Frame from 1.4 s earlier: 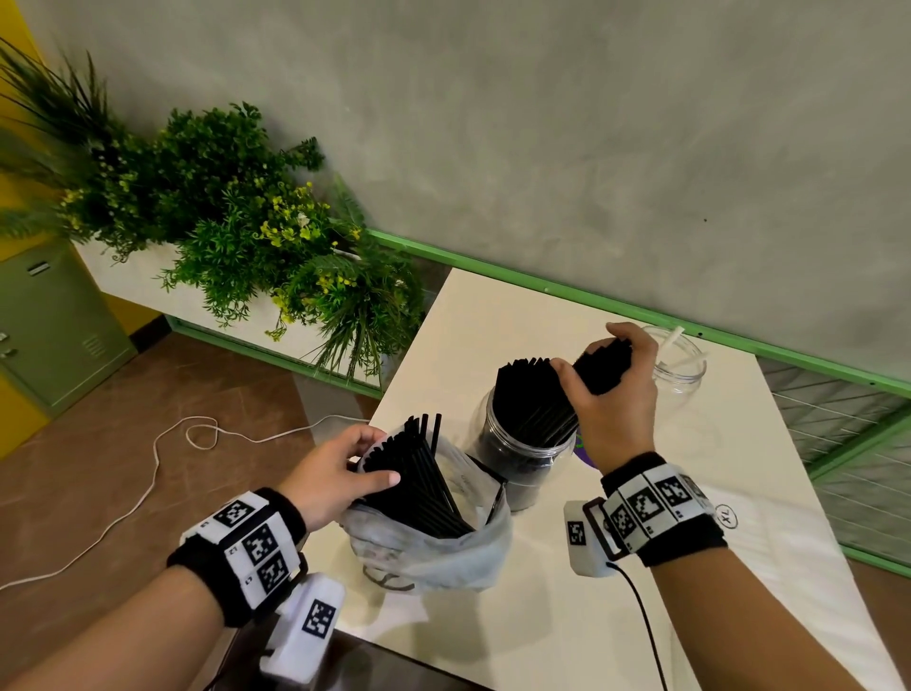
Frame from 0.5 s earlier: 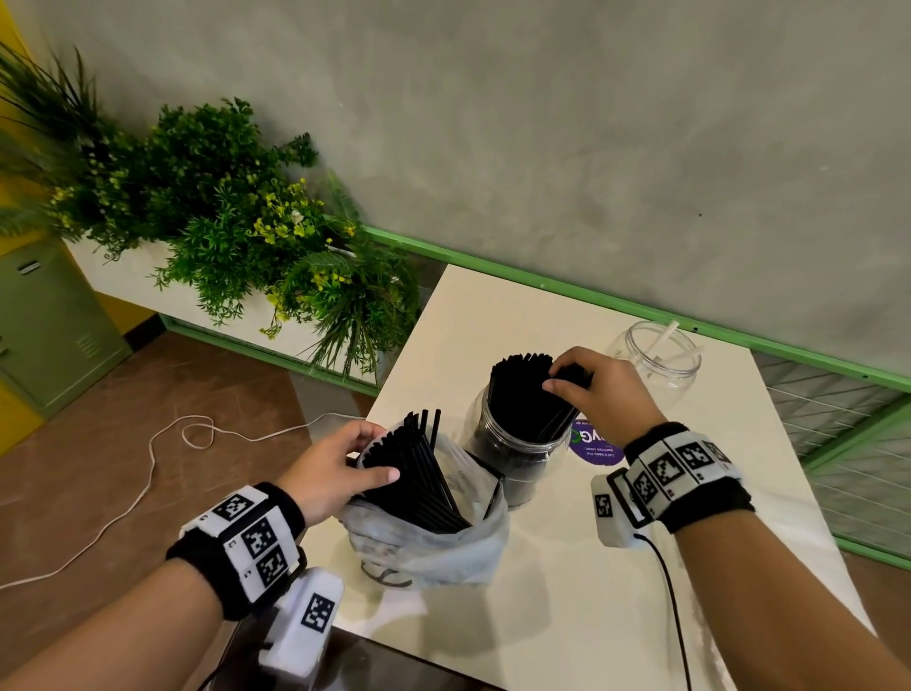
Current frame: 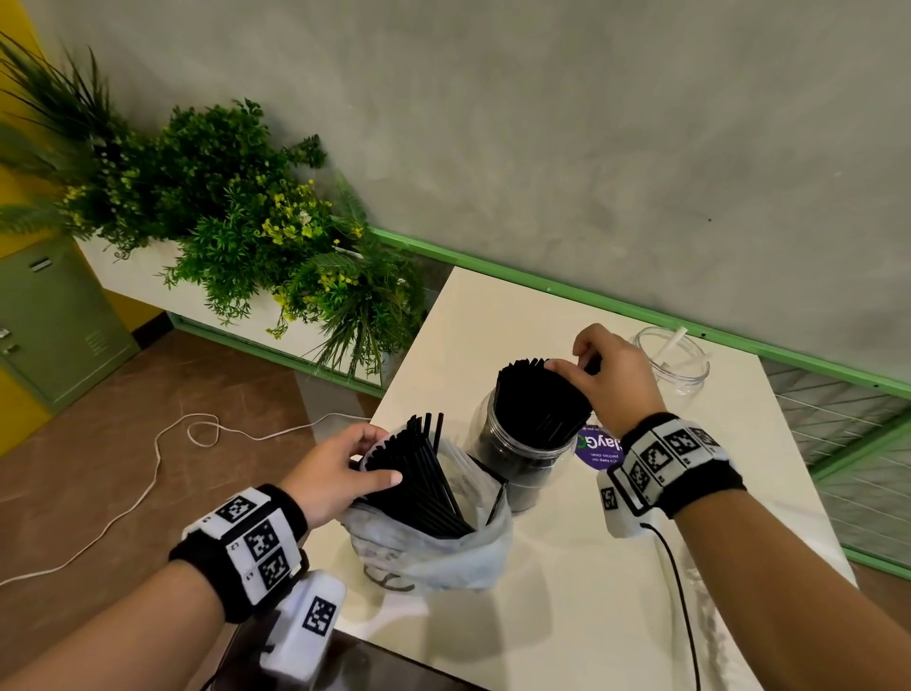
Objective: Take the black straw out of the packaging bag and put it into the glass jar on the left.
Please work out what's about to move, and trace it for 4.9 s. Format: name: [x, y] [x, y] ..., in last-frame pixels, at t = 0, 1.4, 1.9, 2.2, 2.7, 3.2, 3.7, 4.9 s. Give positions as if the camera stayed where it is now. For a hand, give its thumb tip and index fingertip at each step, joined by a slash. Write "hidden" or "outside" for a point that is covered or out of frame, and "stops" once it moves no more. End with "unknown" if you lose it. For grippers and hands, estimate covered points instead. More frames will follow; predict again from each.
right hand: [548, 363]/[578, 360] [541, 393]/[533, 382] [506, 423]/[498, 417] [582, 399]/[585, 390] [511, 388]/[529, 344] [496, 389]/[514, 368] [512, 368]/[516, 356] [499, 384]/[500, 359]

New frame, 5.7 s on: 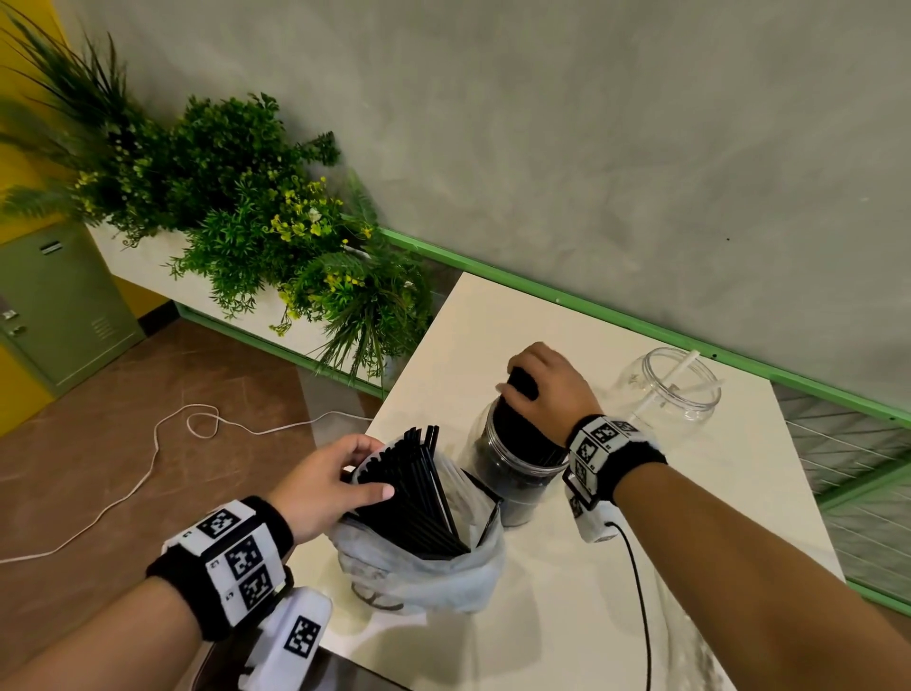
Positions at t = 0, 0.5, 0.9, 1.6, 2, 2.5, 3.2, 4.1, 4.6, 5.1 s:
translucent plastic packaging bag: [420, 560] [419, 563] [422, 571] [398, 574] [401, 569] [404, 567] [410, 579] [420, 576] [417, 568] [435, 559]
bunch of black straws: hidden hidden hidden hidden hidden hidden hidden [459, 501] [489, 512] [517, 451]
left hand: [394, 494]/[389, 456] [394, 500]/[386, 459] [394, 499]/[391, 459] [397, 500]/[386, 461] [378, 571]/[392, 456] [386, 548]/[411, 469] [423, 524]/[402, 494] [419, 494]/[413, 483] [398, 473]/[394, 464] [399, 471]/[399, 460]
right hand: [498, 389]/[506, 376] [508, 385]/[513, 379] [499, 415]/[501, 385] [422, 620]/[425, 592] [424, 591]/[416, 573] [414, 543]/[460, 476] [413, 533]/[425, 506] [449, 499]/[453, 449] [473, 500]/[478, 470] [532, 396]/[540, 362]

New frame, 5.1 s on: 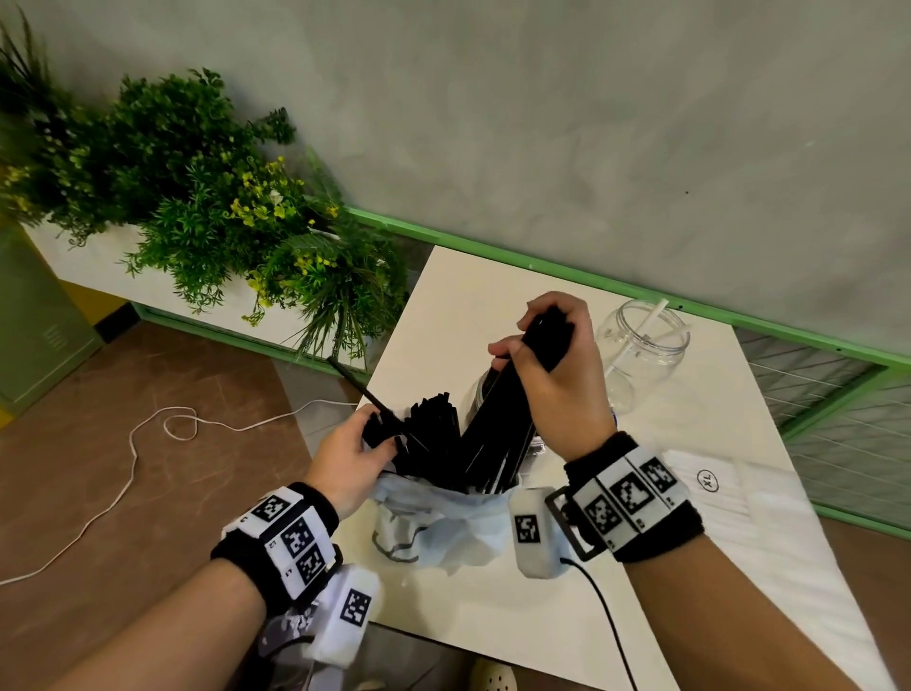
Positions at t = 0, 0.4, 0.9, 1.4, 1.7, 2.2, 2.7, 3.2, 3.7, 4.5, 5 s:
bunch of black straws: [512, 399] [500, 422] [563, 367] [577, 345] [585, 357] [541, 370] [534, 386] [540, 396] hidden hidden hidden
right hand: [521, 347]/[527, 311] [503, 374]/[502, 341] [592, 307]/[625, 267] [613, 292]/[650, 257] [620, 312]/[657, 279] [546, 338]/[556, 306] [532, 357]/[531, 332] [549, 362]/[538, 353] [526, 390]/[516, 357] [515, 402]/[525, 346] [492, 375]/[502, 338]

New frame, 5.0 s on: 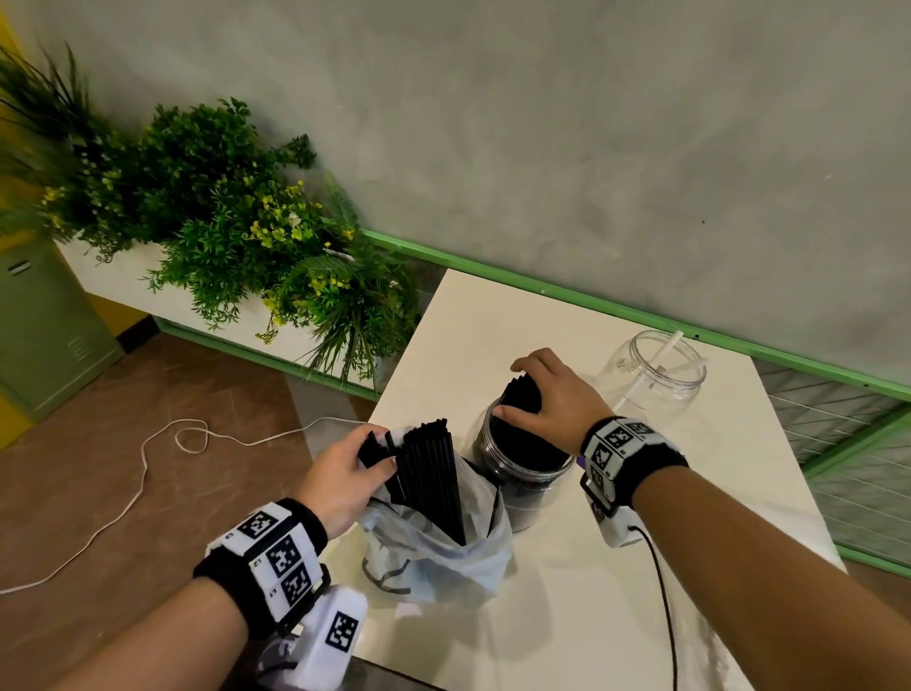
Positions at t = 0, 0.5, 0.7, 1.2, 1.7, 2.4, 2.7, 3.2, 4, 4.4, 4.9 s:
translucent plastic packaging bag: [437, 549] [435, 551] [436, 551] [436, 553] [436, 550] [419, 547] [418, 551] [418, 558] [425, 555] [456, 573] [472, 577]
bunch of black straws: [430, 476] [429, 477] [428, 476] [428, 478] [428, 476] [437, 477] [438, 470] [445, 489] [484, 503] [500, 511] [525, 523]
left hand: [395, 460]/[398, 447] [395, 456]/[399, 443] [396, 456]/[399, 445] [396, 458]/[400, 445] [397, 460]/[397, 445] [384, 508]/[412, 435] [400, 499]/[424, 461] [419, 488]/[407, 487] [419, 485]/[409, 479] [460, 508]/[466, 494] [471, 559]/[485, 518]
right hand: [497, 409]/[509, 369] [505, 384]/[532, 353] [509, 377]/[528, 343] [492, 411]/[503, 375] [495, 395]/[512, 338] [412, 525]/[465, 445] [396, 507]/[460, 420] [427, 489]/[440, 457] [471, 481]/[496, 443] [476, 494]/[502, 468] [492, 528]/[500, 518]

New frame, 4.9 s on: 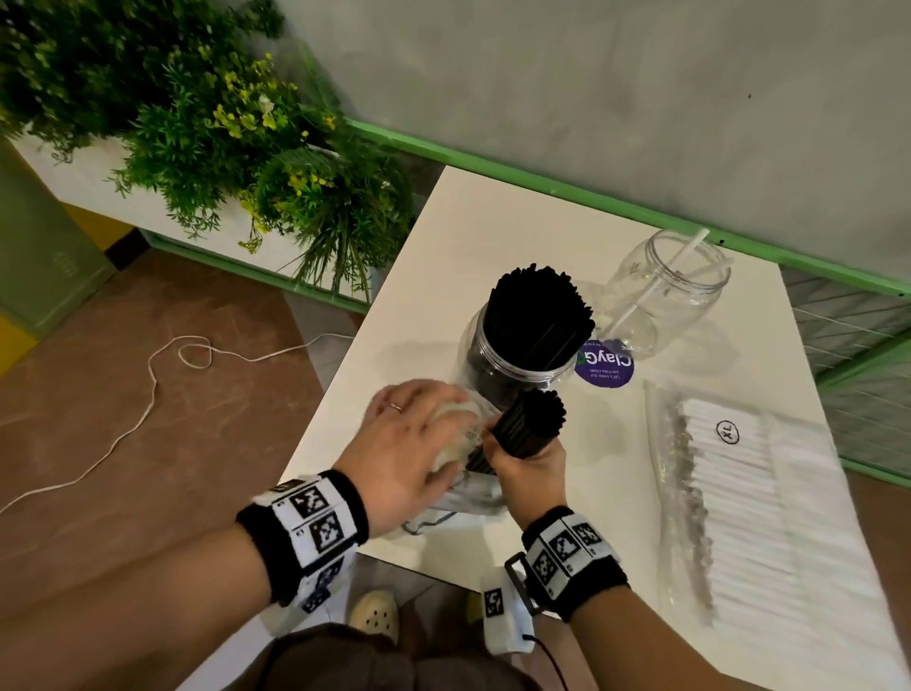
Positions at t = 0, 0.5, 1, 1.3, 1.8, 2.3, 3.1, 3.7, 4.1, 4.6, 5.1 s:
translucent plastic packaging bag: [458, 482] [439, 481] [449, 465] [457, 465] [451, 471] stops
bunch of black straws: [518, 430] [509, 428] [539, 416] [654, 324] [615, 243] [591, 277] [591, 281] [572, 295] [568, 305] [560, 307] hidden
left hand: [458, 464]/[473, 425] [422, 523]/[423, 440] [418, 482]/[421, 420] [424, 485]/[431, 443] [489, 359]/[497, 340] [494, 352]/[500, 347] [542, 307]/[543, 276] [553, 300]/[557, 266] [545, 306]/[550, 282] [530, 318]/[536, 277] [501, 313]/[506, 288]
right hand: [483, 436]/[493, 426] [466, 445]/[478, 446] [490, 436]/[495, 430] [559, 353]/[566, 348] [544, 277]/[552, 268] [532, 305]/[545, 294] [552, 282]/[556, 270] [568, 329]/[577, 288] [592, 315]/[611, 254] [590, 248]/[586, 175] [553, 294]/[535, 266]

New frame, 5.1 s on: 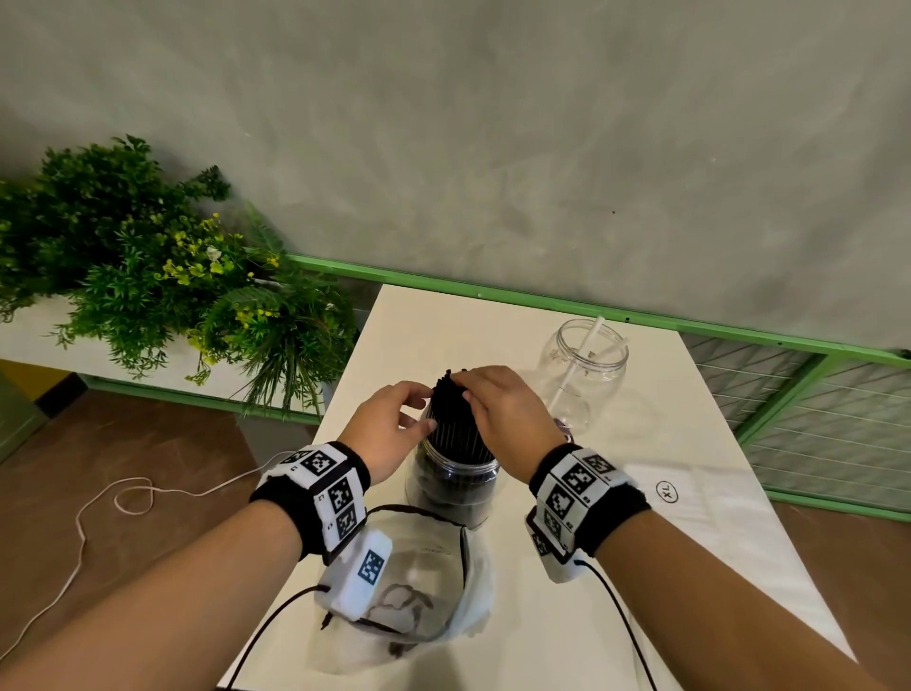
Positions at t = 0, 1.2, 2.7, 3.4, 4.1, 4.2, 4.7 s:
left hand: [432, 418]/[434, 394] [471, 448]/[439, 386] unknown
right hand: [473, 396]/[456, 373] [483, 456]/[509, 387] unknown

